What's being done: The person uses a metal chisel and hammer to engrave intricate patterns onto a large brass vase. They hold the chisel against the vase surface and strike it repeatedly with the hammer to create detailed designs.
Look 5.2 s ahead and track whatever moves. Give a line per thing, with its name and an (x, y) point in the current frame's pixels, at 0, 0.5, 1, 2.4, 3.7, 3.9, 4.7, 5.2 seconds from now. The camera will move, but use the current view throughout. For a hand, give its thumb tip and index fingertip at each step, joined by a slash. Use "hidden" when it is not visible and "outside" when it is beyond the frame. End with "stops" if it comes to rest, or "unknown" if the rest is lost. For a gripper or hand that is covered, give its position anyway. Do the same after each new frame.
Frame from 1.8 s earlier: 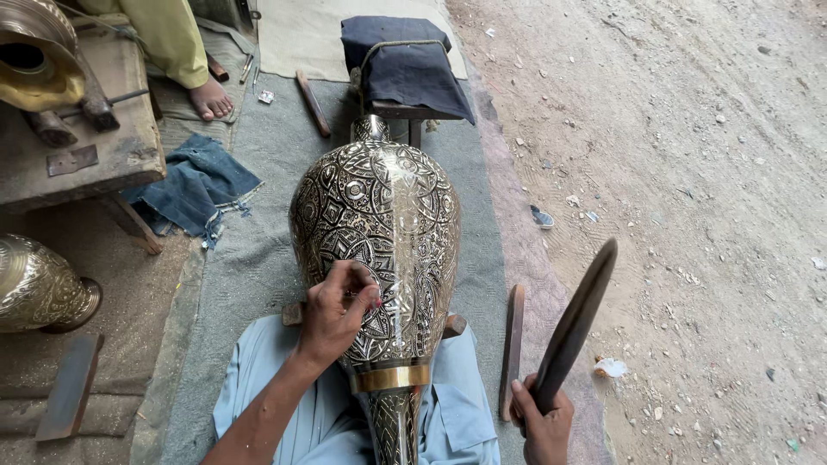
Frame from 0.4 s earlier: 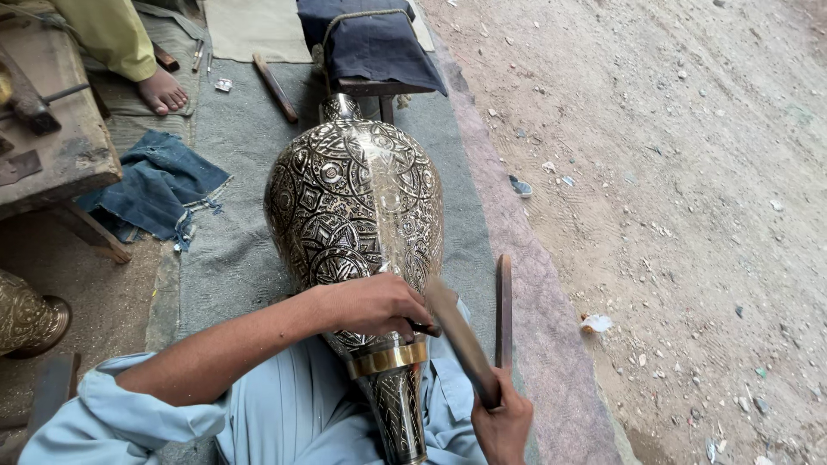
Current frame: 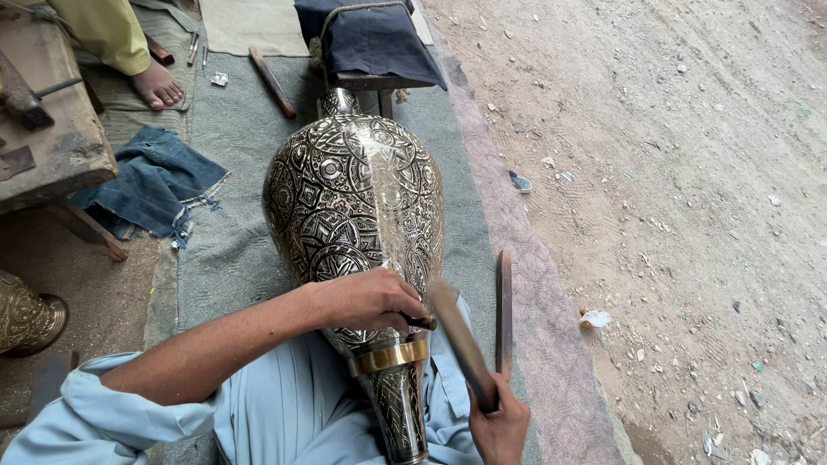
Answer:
wooden hammer stick: (465, 349) (493, 364) (457, 355) (482, 353) (565, 344) (495, 313) (538, 316) (478, 307)
small metal chisel: (421, 322) (417, 329) (413, 335) (368, 275) (446, 287) stops
left hand: (406, 339)/(426, 326) (402, 343)/(425, 331) (395, 342)/(418, 334) (373, 287)/(375, 279) (435, 302)/(455, 286) (431, 302)/(448, 285) (433, 298)/(451, 280) (426, 301)/(442, 286)
right hand: (471, 388)/(479, 378) (470, 387)/(479, 373) (474, 385)/(481, 371) (471, 366)/(481, 357) (487, 344)/(492, 337) (471, 346)/(476, 342) (492, 347)/(494, 348) (472, 347)/(477, 345)

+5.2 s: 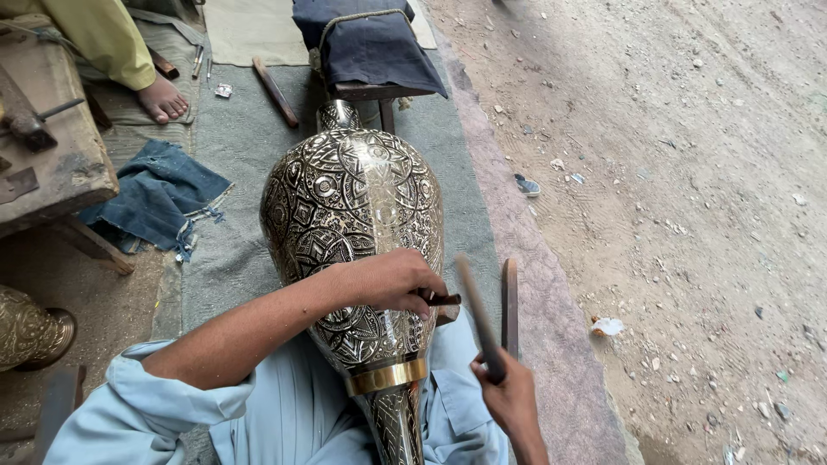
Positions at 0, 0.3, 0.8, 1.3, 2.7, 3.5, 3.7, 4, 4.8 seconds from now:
wooden hammer stick: (481, 320) (530, 335) (550, 342) (531, 333) (483, 336) (493, 331) (479, 334) (530, 347) (523, 348)
small metal chisel: (442, 300) (441, 308) (445, 303) (444, 304) (441, 316) (436, 308) (434, 307) (430, 314) (425, 310)
left hand: (426, 318)/(442, 302) (425, 324)/(448, 309) (430, 318)/(449, 305) (429, 320)/(448, 308) (422, 330)/(440, 317) (414, 327)/(442, 312) (415, 327)/(441, 310) (413, 329)/(441, 316) (409, 329)/(428, 311)
right hand: (475, 362)/(481, 360) (479, 364)/(485, 362) (496, 364)/(497, 363) (484, 365)/(485, 362) (477, 370)/(484, 369) stops

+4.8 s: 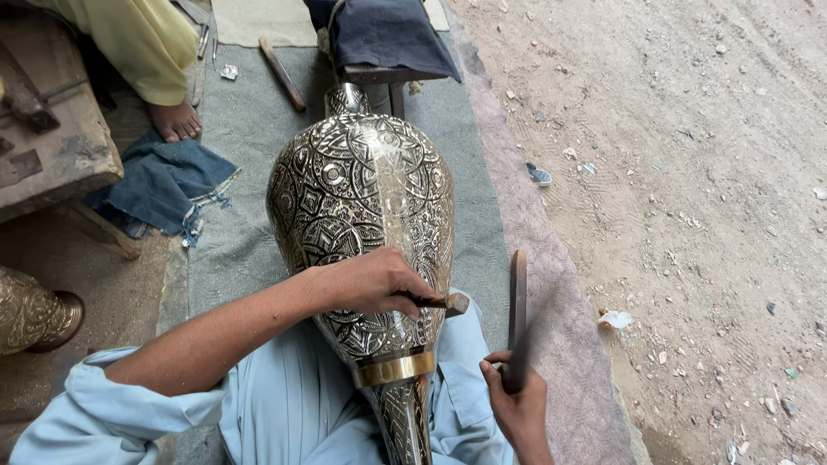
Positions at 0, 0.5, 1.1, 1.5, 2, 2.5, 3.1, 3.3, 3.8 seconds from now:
wooden hammer stick: (530, 342) (488, 319) (566, 224) (511, 162) (412, 243) (435, 217) (428, 229) (424, 250) (446, 262)
small metal chisel: (432, 302) (394, 265) (370, 265) (373, 264) (373, 266) (374, 262) (376, 270) stops
left hand: (415, 321)/(435, 303) (399, 280)/(411, 265) (381, 271)/(376, 262) (384, 273)/(376, 255) (388, 275)/(382, 262) (389, 275)/(383, 258) (389, 275)/(382, 263) (390, 276)/(384, 269) (391, 279)/(384, 271)
right hand: (485, 367)/(492, 361) (495, 361)/(506, 355) (502, 278)/(524, 276) (463, 241)/(468, 234) (485, 251)/(471, 248) (489, 257)/(477, 254) (492, 265)/(482, 261) (503, 265)/(497, 267) (509, 277)/(514, 275)

